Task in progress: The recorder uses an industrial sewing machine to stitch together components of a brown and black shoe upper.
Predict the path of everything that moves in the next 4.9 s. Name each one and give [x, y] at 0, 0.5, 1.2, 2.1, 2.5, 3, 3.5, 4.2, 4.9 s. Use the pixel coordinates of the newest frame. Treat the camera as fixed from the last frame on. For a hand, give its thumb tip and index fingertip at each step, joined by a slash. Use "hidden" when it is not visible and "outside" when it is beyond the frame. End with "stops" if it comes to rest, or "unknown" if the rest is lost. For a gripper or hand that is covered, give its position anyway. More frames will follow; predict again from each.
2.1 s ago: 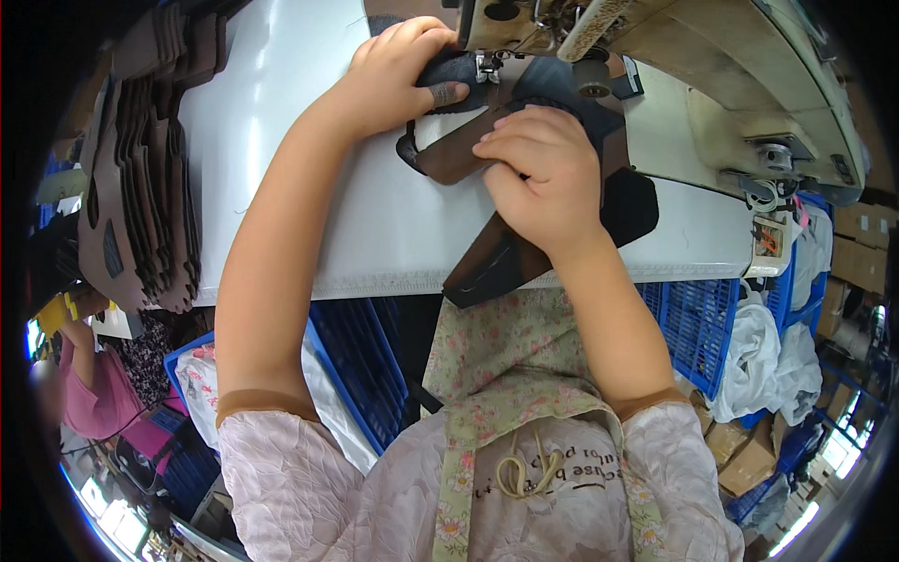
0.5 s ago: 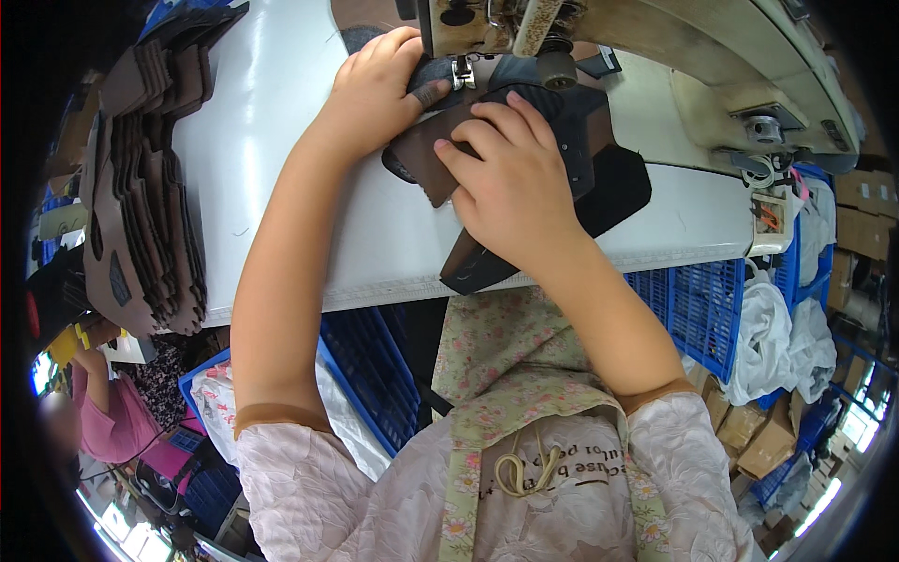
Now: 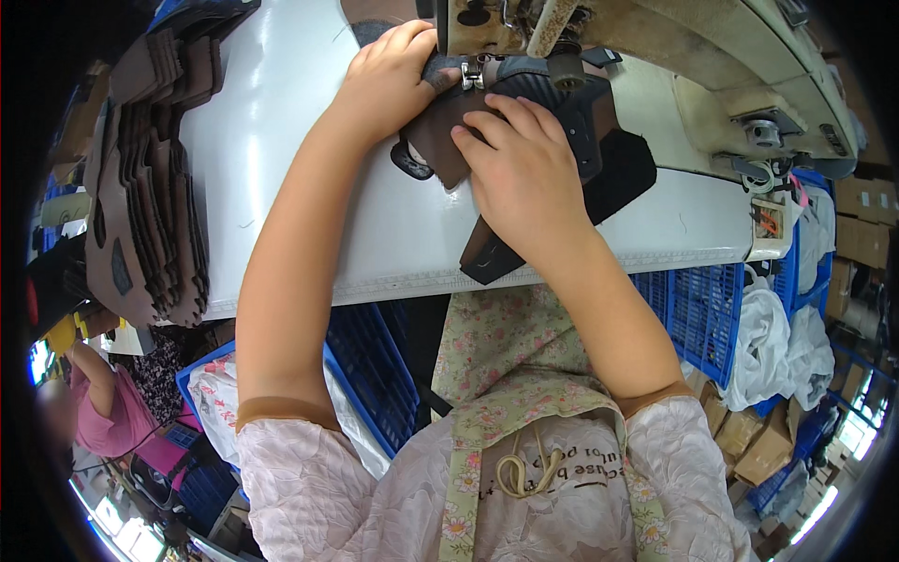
brown and black shoe upper: [471, 96] [463, 96] [473, 96] [483, 90] [468, 95] [430, 68] [431, 76] stops
left hand: [450, 78]/[434, 41] [449, 68]/[436, 36] [458, 64]/[458, 29] [462, 68]/[453, 43] [440, 90]/[424, 50] [431, 129]/[405, 85] [423, 132]/[403, 77] [380, 158]/[429, 99] [389, 144]/[435, 98]
right hand: [478, 157]/[468, 130] [473, 151]/[457, 122] [486, 160]/[467, 123] [511, 164]/[486, 120] [522, 164]/[497, 121] [537, 164]/[515, 112] [538, 167]/[516, 114] [511, 147]/[499, 113] [510, 145]/[496, 118]

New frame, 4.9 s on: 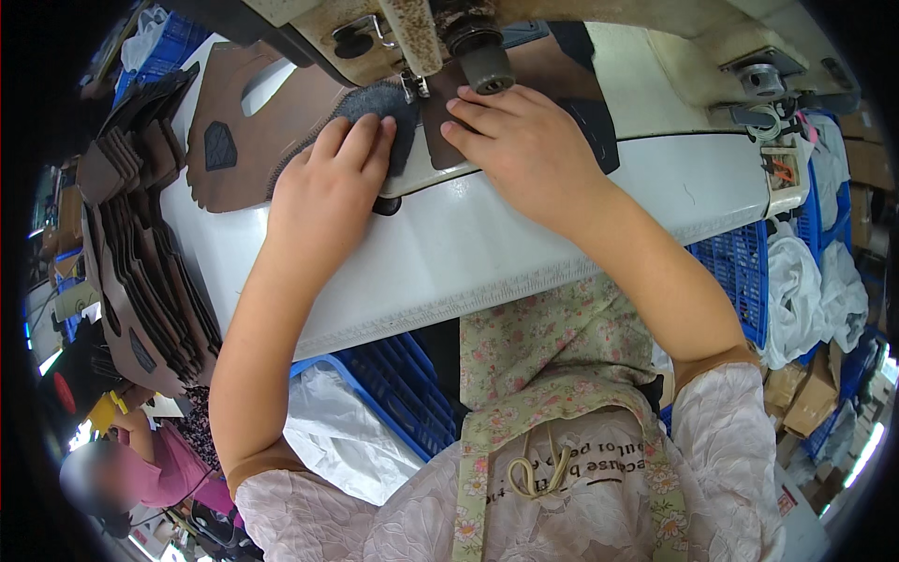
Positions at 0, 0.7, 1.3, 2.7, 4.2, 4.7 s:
brown and black shoe upper: [382, 101] [381, 101] [380, 99] [361, 104] [308, 106] [298, 104]
left hand: [355, 179]/[387, 120] [359, 185]/[391, 135] [365, 180]/[392, 128] [365, 166]/[393, 135] [388, 128]/[396, 110] [387, 123]/[392, 108]
right hand: [478, 150]/[457, 124] [482, 151]/[458, 124] [483, 145]/[459, 121] [470, 117]/[448, 105] [472, 99]/[450, 91] [469, 94]/[449, 83]

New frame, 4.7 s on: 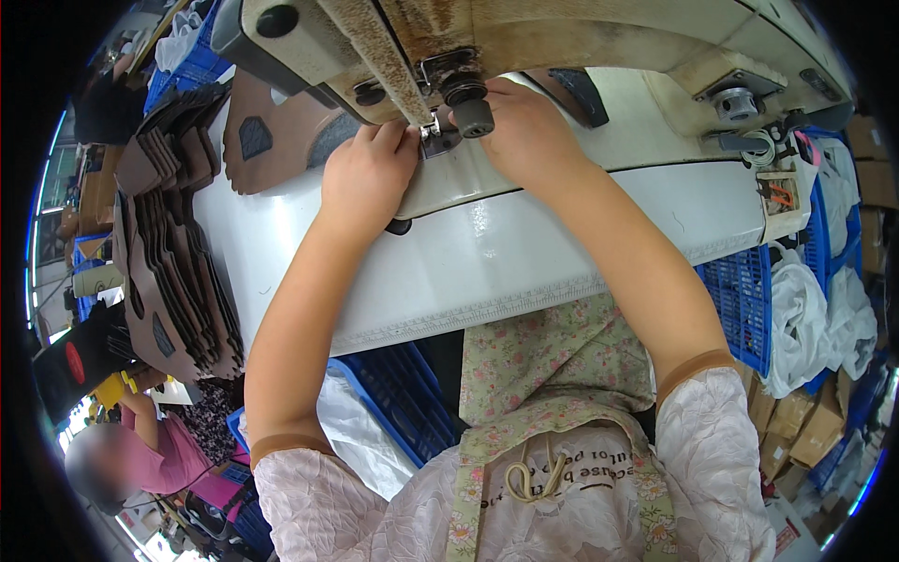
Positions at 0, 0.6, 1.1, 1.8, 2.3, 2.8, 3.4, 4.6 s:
brown and black shoe upper: [326, 131] [320, 129] [318, 131] [318, 127] [311, 130] [297, 143] [318, 124] [343, 105]
orange thread snips: [777, 194] [777, 194] [777, 194] [777, 194] [777, 194] [766, 190] [762, 206] [486, 234]
left hand: [404, 153]/[409, 139] [400, 155]/[407, 146] [399, 155]/[407, 145] [398, 154]/[409, 145] [387, 155]/[402, 137] [356, 159]/[381, 127] [387, 149]/[396, 118] [416, 135]/[406, 114]
right hand: [475, 129]/[458, 119] [481, 127]/[465, 122] [475, 128]/[459, 124] [478, 126]/[461, 121] [476, 134]/[459, 122] [776, 196]/[775, 182] [768, 205]/[763, 189] [436, 226]/[435, 188]

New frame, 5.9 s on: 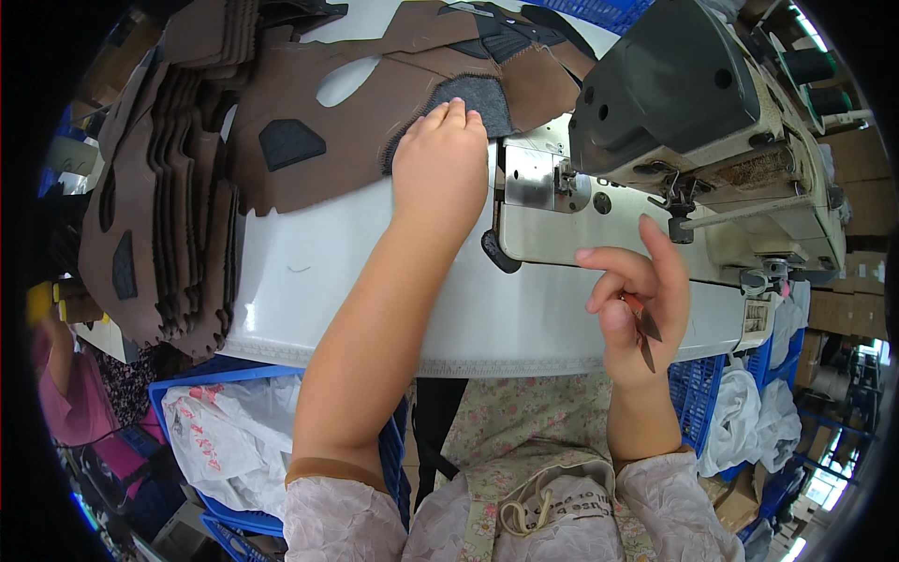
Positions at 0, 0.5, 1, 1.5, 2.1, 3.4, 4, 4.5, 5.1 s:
brown and black shoe upper: [428, 81] [427, 69] [425, 69] [422, 67] outside [401, 496] [413, 469] [416, 447] [99, 327]
orange thread snips: [639, 318] [528, 211] [524, 161] [513, 241] [629, 452] [664, 470] [666, 430] [650, 394] [654, 404]
left hand: [476, 142]/[471, 114] [471, 123]/[464, 102] [466, 133]/[471, 106] [473, 120]/[471, 102] unknown
right hand: [592, 307]/[633, 218] [542, 167]/[492, 183] [533, 131]/[501, 131] [529, 202]/[475, 215] [606, 401]/[541, 408] [578, 416]/[617, 375] [577, 390]/[607, 350] [573, 365]/[605, 306] [584, 379]/[592, 358]

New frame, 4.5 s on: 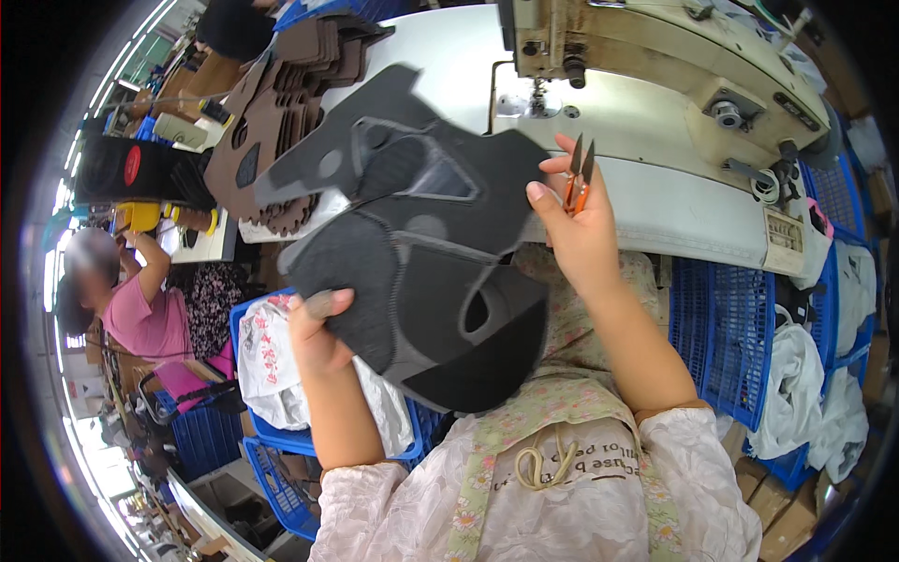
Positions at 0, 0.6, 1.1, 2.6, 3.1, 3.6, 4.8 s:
brown and black shoe upper: [407, 225] [260, 121] [402, 147] [472, 128] [514, 137] [525, 137] [532, 137]
orange thread snips: [577, 180] [587, 199] [558, 196] [519, 158] [554, 160] [569, 160] [578, 155]
left hand: [336, 303]/[337, 247] [308, 182]/[281, 141] [479, 170]/[433, 151] [429, 167]/[472, 119] [461, 164]/[509, 119] [467, 172]/[519, 129] [471, 141]/[520, 115]
right hand: [533, 191]/[553, 151] [551, 211]/[554, 193] [535, 204]/[531, 185] [528, 155]/[515, 137] [565, 165]/[552, 143] [578, 165]/[568, 146] [583, 156]/[571, 135]

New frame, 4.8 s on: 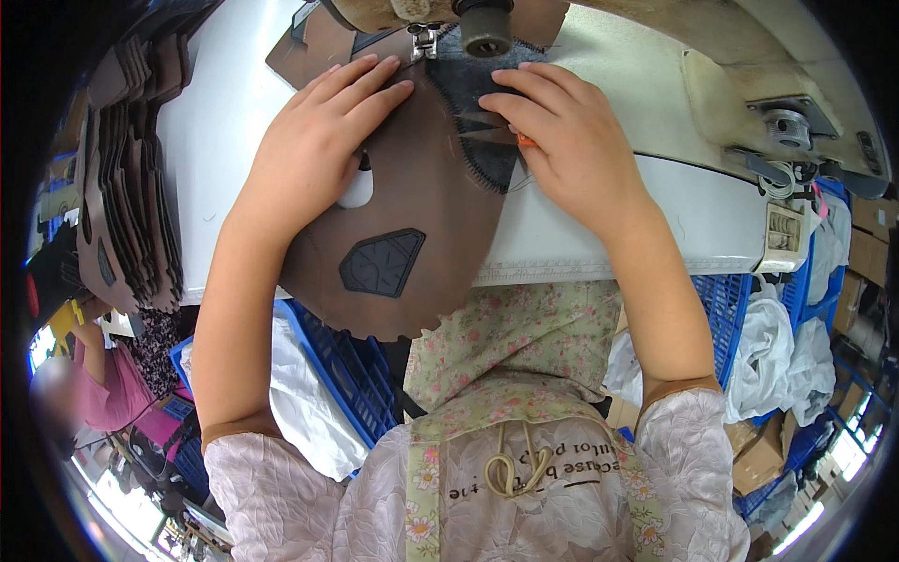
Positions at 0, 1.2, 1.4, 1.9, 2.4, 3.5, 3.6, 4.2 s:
brown and black shoe upper: [426, 112] [421, 99] [422, 101] [423, 97] stops
orange thread snips: [506, 133] [476, 109] [480, 109] [478, 105] [475, 105] [488, 107] [487, 107] [490, 98]
left hand: [331, 137]/[402, 79] [339, 137]/[398, 89] [344, 137]/[402, 89] [339, 139]/[399, 89] [338, 135]/[398, 86] [346, 132]/[403, 80] [347, 131]/[403, 79] [354, 115]/[407, 68]
right hand: [514, 133]/[493, 100] [497, 110]/[463, 79] [497, 111]/[467, 81] [492, 105]/[463, 79] [488, 106]/[463, 80] [504, 105]/[473, 77] [504, 104]/[474, 76] [509, 95]/[488, 80]

